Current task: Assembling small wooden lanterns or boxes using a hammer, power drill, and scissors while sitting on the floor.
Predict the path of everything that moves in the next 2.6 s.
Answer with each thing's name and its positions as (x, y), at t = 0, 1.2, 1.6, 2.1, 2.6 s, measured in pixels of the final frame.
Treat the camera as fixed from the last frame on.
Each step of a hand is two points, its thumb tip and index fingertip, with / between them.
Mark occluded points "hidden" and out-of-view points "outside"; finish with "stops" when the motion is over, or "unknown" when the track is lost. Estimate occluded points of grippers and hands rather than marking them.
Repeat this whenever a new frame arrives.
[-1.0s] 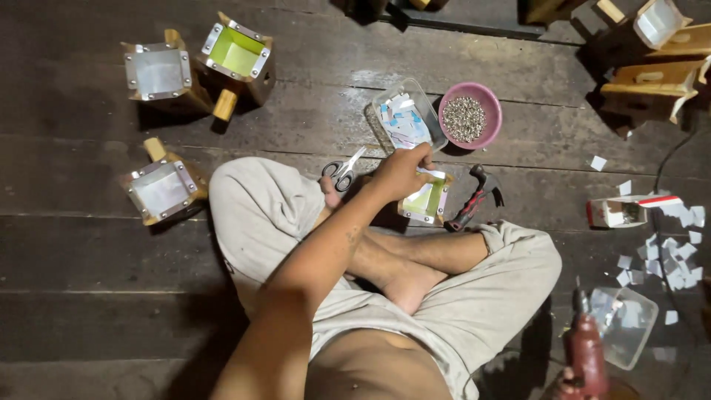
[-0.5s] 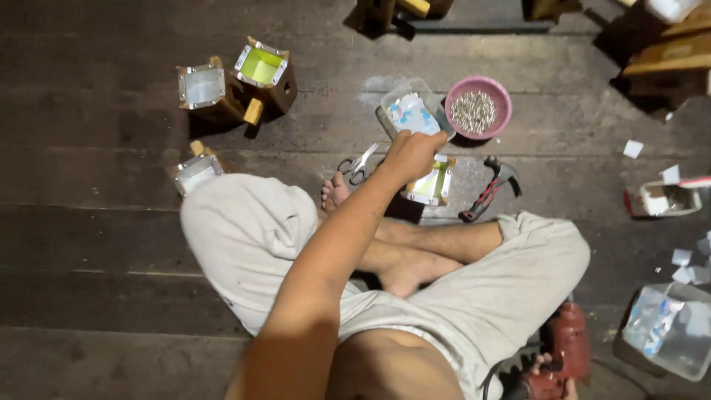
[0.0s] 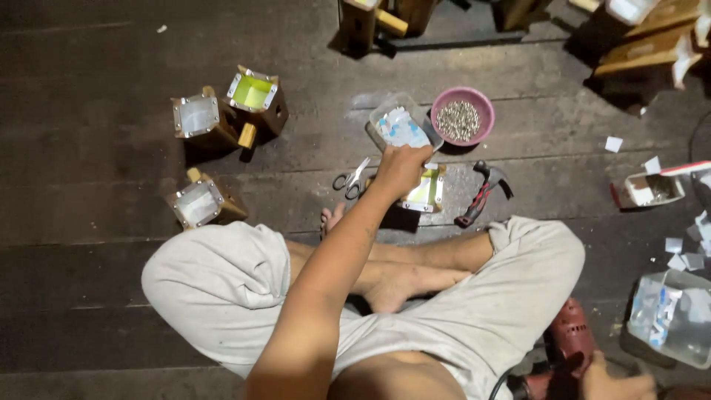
small silver screw: hidden hidden (468, 110) (438, 157) (430, 157)
left hand: (419, 166)/(423, 162) (408, 158)/(406, 157) (414, 165)/(412, 161) stops
right hand: (573, 309)/(578, 314) (451, 110)/(452, 110) (465, 115)/(469, 105) (443, 158)/(442, 153) (432, 156)/(430, 157)

